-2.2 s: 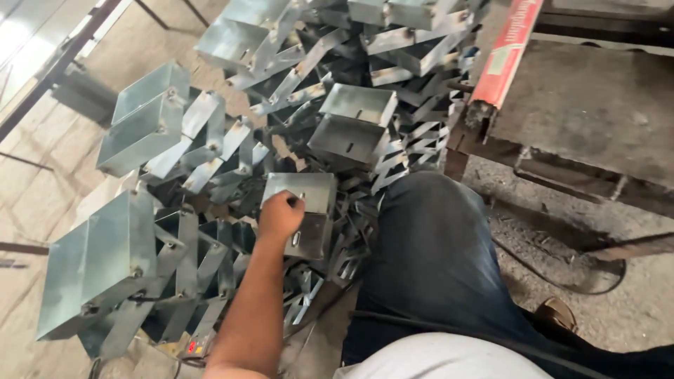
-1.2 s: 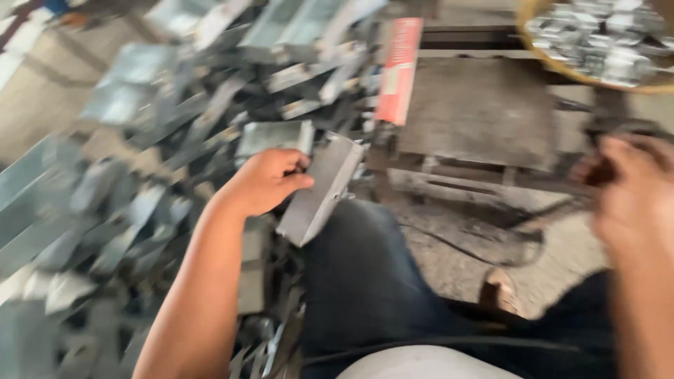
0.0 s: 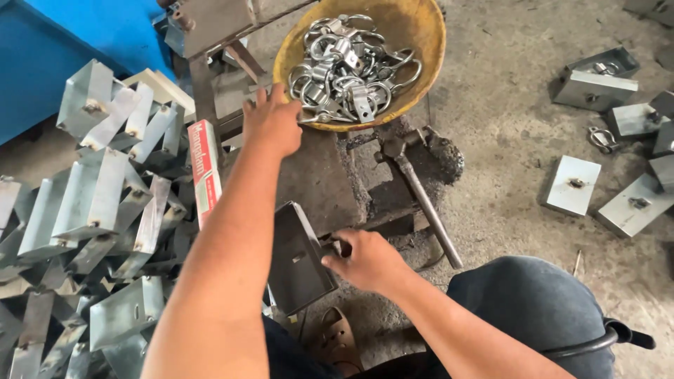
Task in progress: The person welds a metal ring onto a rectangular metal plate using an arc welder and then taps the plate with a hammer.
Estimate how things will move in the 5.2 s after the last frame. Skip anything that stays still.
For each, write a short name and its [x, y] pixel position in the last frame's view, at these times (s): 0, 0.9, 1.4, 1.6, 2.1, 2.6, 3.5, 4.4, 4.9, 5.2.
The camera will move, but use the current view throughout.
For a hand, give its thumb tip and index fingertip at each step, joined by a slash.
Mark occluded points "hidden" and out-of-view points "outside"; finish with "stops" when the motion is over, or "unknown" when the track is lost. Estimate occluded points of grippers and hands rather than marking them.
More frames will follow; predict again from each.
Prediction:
rectangular sheet-metal box: [297, 257] [282, 265] [283, 254] [278, 250] [295, 231] [288, 251] [268, 210] [261, 212] stops
steel ring with bracket: hidden [288, 236] [272, 222] [271, 223] [286, 209] [281, 232] hidden hidden hidden hidden
metal hammer: [417, 189] [417, 189] [384, 146] [376, 150] [358, 189] [337, 176] [377, 202] stops
welding electrode holder with cable: [632, 336] [632, 336] [632, 336] [632, 336] hidden hidden hidden [646, 297] [456, 272] [289, 251]
left hand: [295, 132]/[299, 113] [265, 222]/[279, 212] [261, 209]/[263, 202] [260, 212]/[255, 201] [270, 198]/[264, 191] [262, 208]/[254, 209] [265, 200]/[260, 195] [261, 201]/[254, 194] [258, 202]/[255, 198] [256, 204]/[253, 200]
right hand: [327, 263]/[337, 241] [312, 265]/[306, 234] [398, 179]/[405, 154] [393, 180]/[396, 155] [326, 217]/[337, 208] [359, 205]/[360, 176] [454, 189]/[464, 166] [630, 240]/[609, 245] unknown

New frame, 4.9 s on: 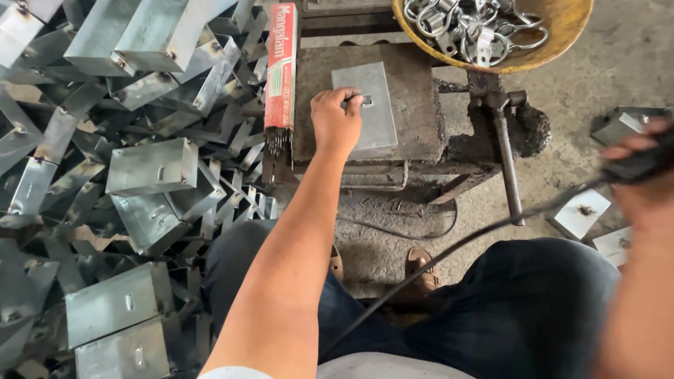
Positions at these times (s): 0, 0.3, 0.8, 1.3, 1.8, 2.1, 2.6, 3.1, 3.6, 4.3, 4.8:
rectangular sheet-metal box: [364, 108] [365, 109] [368, 106] [367, 105] [368, 106] [368, 104] [376, 99] [373, 104] [370, 104] [377, 103] [369, 105]
welding electrode holder with cable: [570, 240] [490, 134] [439, 133] [438, 132] [438, 132] [439, 132] [445, 126] [459, 134] [447, 142] [447, 135] [452, 140]

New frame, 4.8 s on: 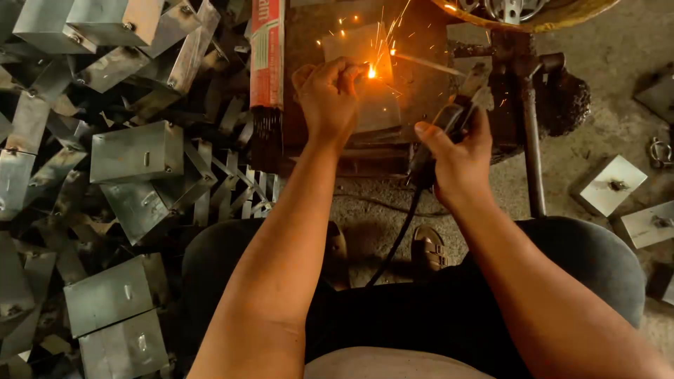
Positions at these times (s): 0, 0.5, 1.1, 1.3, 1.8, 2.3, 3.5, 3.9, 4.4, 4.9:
rectangular sheet-metal box: [362, 80] [360, 81] [361, 84] [361, 85] [365, 85] hidden [364, 87] [364, 82] [362, 92] [361, 104]
welding electrode holder with cable: [448, 126] [437, 133] [435, 135] [434, 137] [433, 135] hidden [430, 138] [428, 125] [469, 123] [482, 132]
left hand: [355, 71]/[356, 69] [352, 73]/[355, 71] [351, 75]/[354, 72] [352, 76]/[355, 73] [354, 80]/[355, 72] [351, 77]/[354, 73] [354, 79]/[354, 76] [366, 76]/[362, 75] [316, 75]/[313, 64] [407, 155]/[331, 127]
right hand: [423, 126]/[446, 107] [414, 133]/[435, 112] [411, 137]/[431, 116] [410, 137]/[428, 115] [411, 138]/[429, 111] [414, 137]/[435, 109] [402, 146]/[424, 122] [400, 143]/[416, 131] [446, 117]/[470, 105] [460, 121]/[484, 111]

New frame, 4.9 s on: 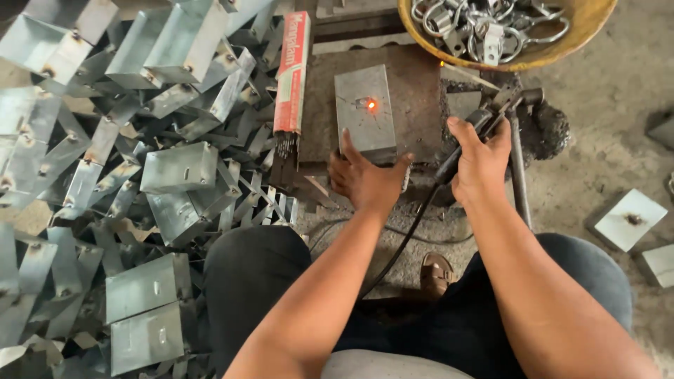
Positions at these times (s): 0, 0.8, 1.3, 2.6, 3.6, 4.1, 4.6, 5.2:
rectangular sheet-metal box: [364, 111] [348, 115] [365, 129] [368, 115] stops
welding electrode holder with cable: [476, 131] [481, 139] [467, 144] [426, 154] [424, 143] [427, 139] [434, 141] [454, 130]
left hand: [409, 157]/[338, 132] [307, 165]/[367, 153] [327, 170]/[321, 103] [367, 250]/[366, 229] [368, 263]/[369, 242] [375, 261]/[377, 236] [374, 262]/[377, 239] [380, 262]/[382, 238]
right hand: [454, 121]/[478, 112] [465, 128]/[484, 121] [448, 140]/[473, 126] [411, 148]/[421, 137] [398, 165]/[426, 120] [403, 162]/[420, 133] [413, 155]/[424, 140] [441, 136]/[453, 110]

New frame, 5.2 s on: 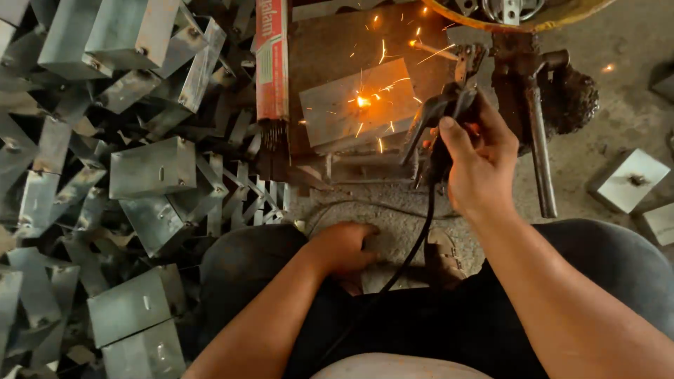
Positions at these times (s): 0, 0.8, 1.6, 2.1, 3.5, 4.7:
rectangular sheet-metal box: [357, 106] [357, 106] [357, 106] [357, 106] [359, 89] outside
welding electrode holder with cable: [451, 118] [303, 183] [270, 191] [268, 190] outside outside
left hand: [376, 257]/[377, 231] [388, 261]/[387, 241] [392, 259]/[397, 227] [395, 252]/[401, 220] [337, 140]/[301, 65] outside
right hand: [437, 126]/[449, 96] [376, 178]/[382, 144] [375, 174]/[379, 140] [382, 173]/[382, 137] outside [657, 311]/[636, 302]

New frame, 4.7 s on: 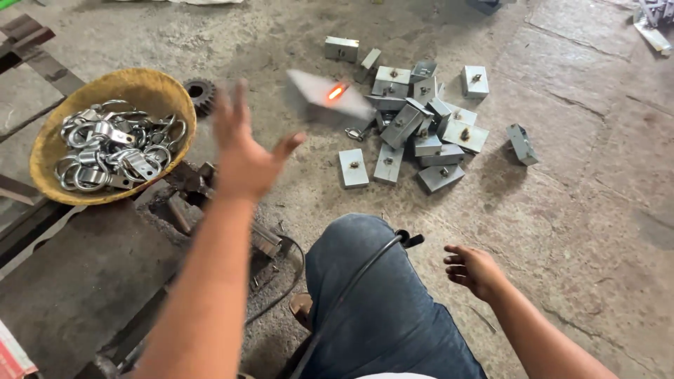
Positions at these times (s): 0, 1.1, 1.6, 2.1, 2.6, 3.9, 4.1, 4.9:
rectangular sheet-metal box: outside outside outside outside [156, 306] [181, 309] [166, 314] [178, 315]
steel ring with bracket: hidden hidden hidden hidden hidden [167, 264] [130, 300] [154, 305]
left hand: [304, 137]/[241, 67] outside outside outside [180, 265]/[173, 277] [141, 251]/[148, 250] [112, 283]/[117, 285] [135, 296]/[121, 289]

